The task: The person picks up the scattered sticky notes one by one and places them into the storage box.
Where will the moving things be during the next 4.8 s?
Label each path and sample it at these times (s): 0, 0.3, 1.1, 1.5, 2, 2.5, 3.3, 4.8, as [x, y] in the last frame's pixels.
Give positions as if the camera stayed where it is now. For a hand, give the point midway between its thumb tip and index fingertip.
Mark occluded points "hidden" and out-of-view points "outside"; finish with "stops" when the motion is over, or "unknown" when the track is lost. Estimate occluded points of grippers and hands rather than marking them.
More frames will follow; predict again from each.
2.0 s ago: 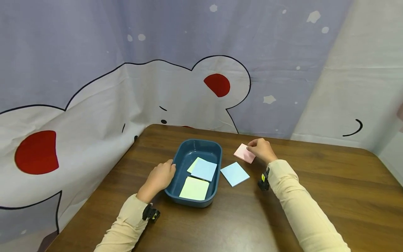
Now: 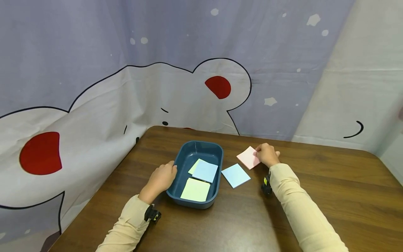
pink sticky note pad: [249, 157] [250, 155] [247, 148] [234, 148] [217, 151] [204, 161] [201, 170] [202, 171]
right hand: [253, 152] [255, 149] [253, 141] [240, 140] [222, 143] [208, 153] [202, 160] [205, 158]

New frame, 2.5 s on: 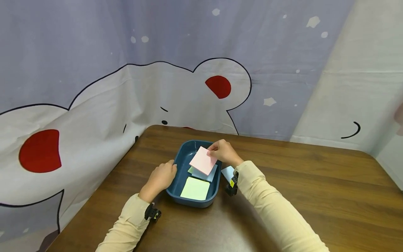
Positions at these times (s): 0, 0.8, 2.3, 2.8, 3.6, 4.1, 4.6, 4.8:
pink sticky note pad: [203, 160] [201, 169] stops
light blue sticky note pad: [228, 174] [228, 174] [228, 174] [228, 174] [228, 174] [228, 174] [237, 173] [238, 173]
right hand: [207, 152] [202, 159] [204, 157] [217, 149] [238, 167] [238, 174] stops

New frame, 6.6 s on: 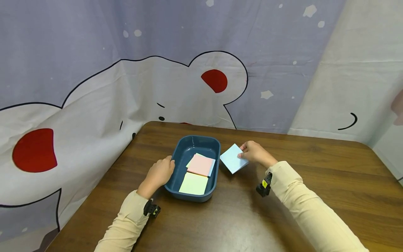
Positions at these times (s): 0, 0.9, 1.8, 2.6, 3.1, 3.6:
light blue sticky note pad: [234, 159] [235, 143] [212, 143] [202, 154] [200, 161] [201, 163]
right hand: [238, 153] [240, 139] [217, 137] [205, 148] [203, 154] [205, 157]

